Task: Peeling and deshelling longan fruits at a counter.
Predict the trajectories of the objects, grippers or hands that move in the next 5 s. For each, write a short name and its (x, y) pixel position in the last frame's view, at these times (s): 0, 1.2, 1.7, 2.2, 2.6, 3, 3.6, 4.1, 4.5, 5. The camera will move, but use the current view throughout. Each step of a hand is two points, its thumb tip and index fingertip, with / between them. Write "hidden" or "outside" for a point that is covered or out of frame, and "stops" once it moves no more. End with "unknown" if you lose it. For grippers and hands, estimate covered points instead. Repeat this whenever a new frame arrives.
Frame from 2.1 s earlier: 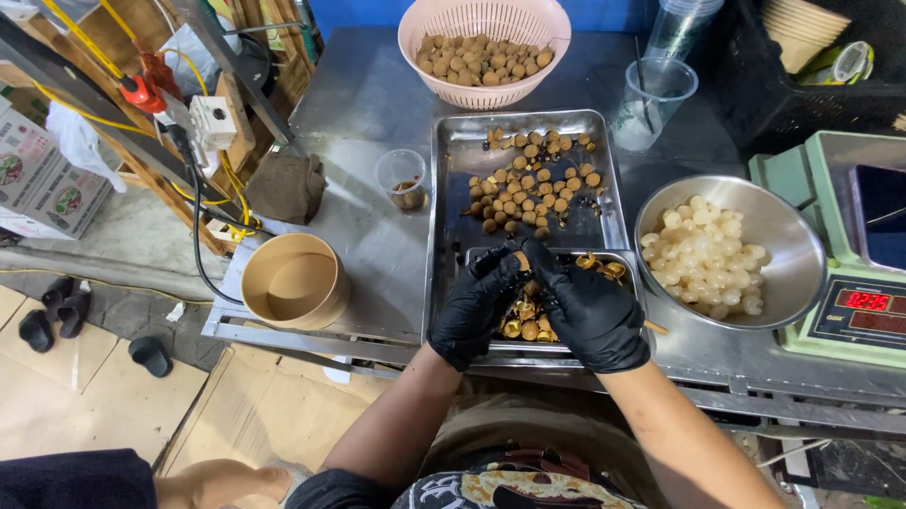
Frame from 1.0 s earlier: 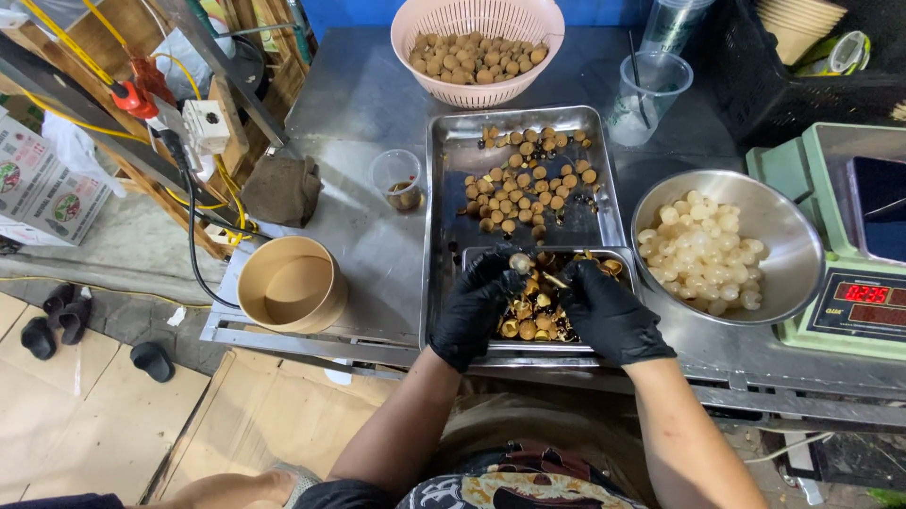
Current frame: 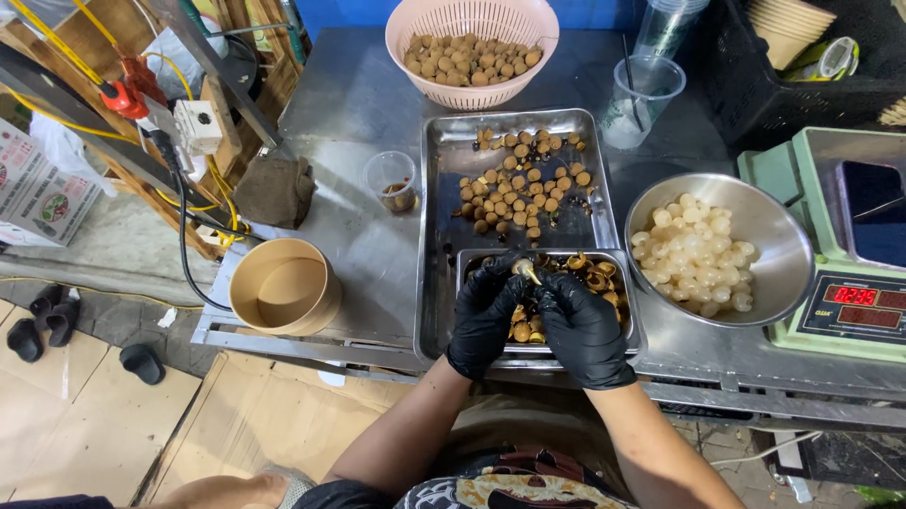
thin wooden-handled pitting tool: (534, 277) (521, 290) (525, 287) (530, 279) (534, 273) (537, 267) (551, 266) (561, 270) (583, 258) (560, 276)
longan fruit: (521, 267) (512, 287) (520, 281) hidden hidden hidden (527, 268) (535, 267) (542, 267) (541, 282)
left hand: (515, 287)/(513, 263) (514, 271)/(527, 249) (516, 263)/(518, 261) (524, 275)/(526, 259) (517, 273)/(527, 262) (521, 264)/(528, 262) (522, 283)/(522, 262) (524, 285)/(525, 269) (529, 280)/(524, 263) (535, 307)/(535, 282)
right hand: (542, 299)/(541, 277) (535, 312)/(529, 291) (535, 310)/(533, 284) (540, 310)/(533, 295) (544, 303)/(534, 290) (545, 287)/(532, 276) (543, 282)/(541, 262) (541, 282)/(544, 271) (555, 268)/(556, 256) (542, 294)/(539, 276)

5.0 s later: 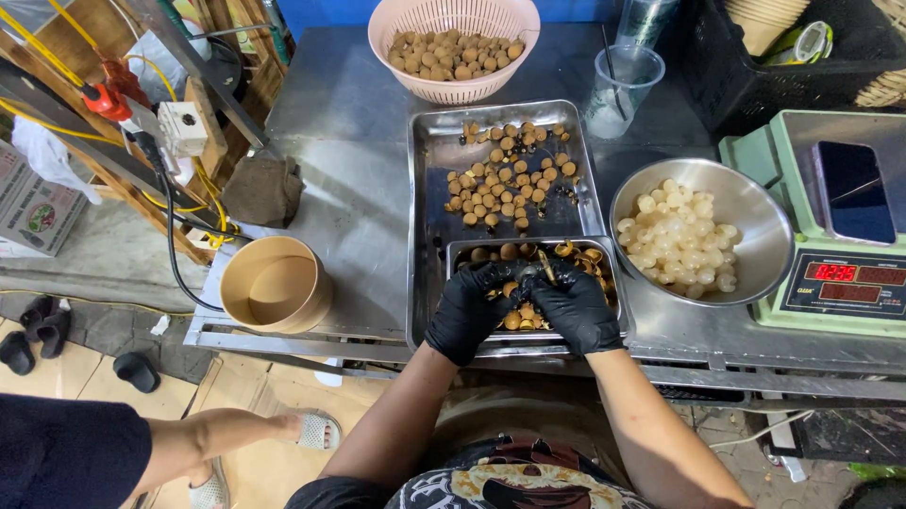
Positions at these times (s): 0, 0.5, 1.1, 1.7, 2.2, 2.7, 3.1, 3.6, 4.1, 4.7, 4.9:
thin wooden-handled pitting tool: (546, 266) (571, 293) (674, 226) (561, 270) (537, 290) (692, 333) (659, 321) (673, 329) (644, 293) (551, 261) (545, 262)
longan fruit: (527, 271) (547, 259) hidden hidden hidden hidden hidden hidden hidden hidden hidden
longan fruit: hidden hidden hidden (496, 202) (510, 270) (521, 279) (520, 273) (504, 262) (517, 267) (505, 256) (500, 251)
left hand: (521, 296)/(520, 271) (512, 285)/(512, 262) (462, 185)/(453, 178) (490, 216)/(495, 187) (502, 275)/(518, 248) (506, 281)/(512, 268) (504, 275)/(514, 262) (480, 268)/(490, 252) (508, 271)/(514, 262) (491, 268)/(498, 250) (489, 261)/(495, 248)
right hand: (529, 284)/(526, 267) (562, 261)/(556, 254) (659, 236)/(674, 213) (563, 288)/(555, 262) (552, 306)/(545, 271) (561, 319)/(532, 281) (556, 304)/(524, 268) (565, 281)/(551, 241) (535, 280)/(521, 256) (554, 285)/(540, 250) (559, 287)/(549, 236)

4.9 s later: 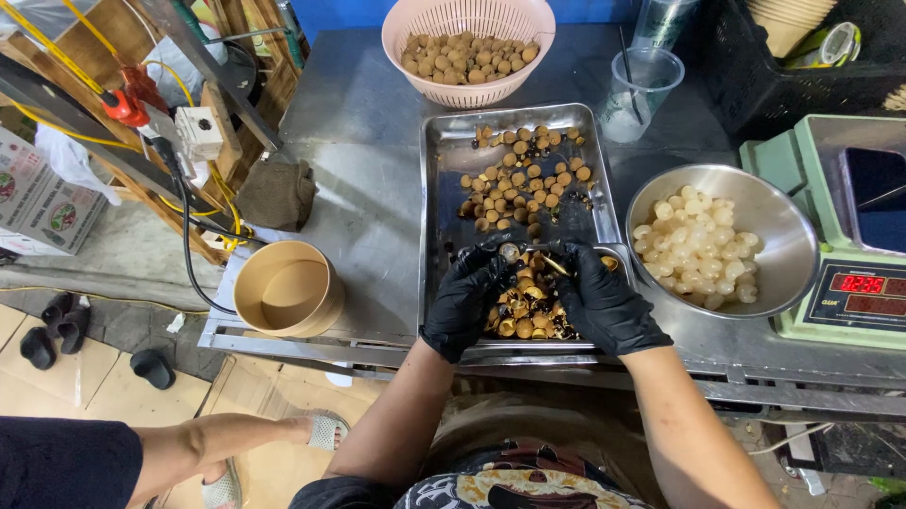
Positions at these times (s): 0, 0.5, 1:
thin wooden-handled pitting tool: (555, 264) (546, 269) (526, 267)
right hand: (569, 290)/(560, 238) (557, 294)/(553, 255) (534, 289)/(528, 270)

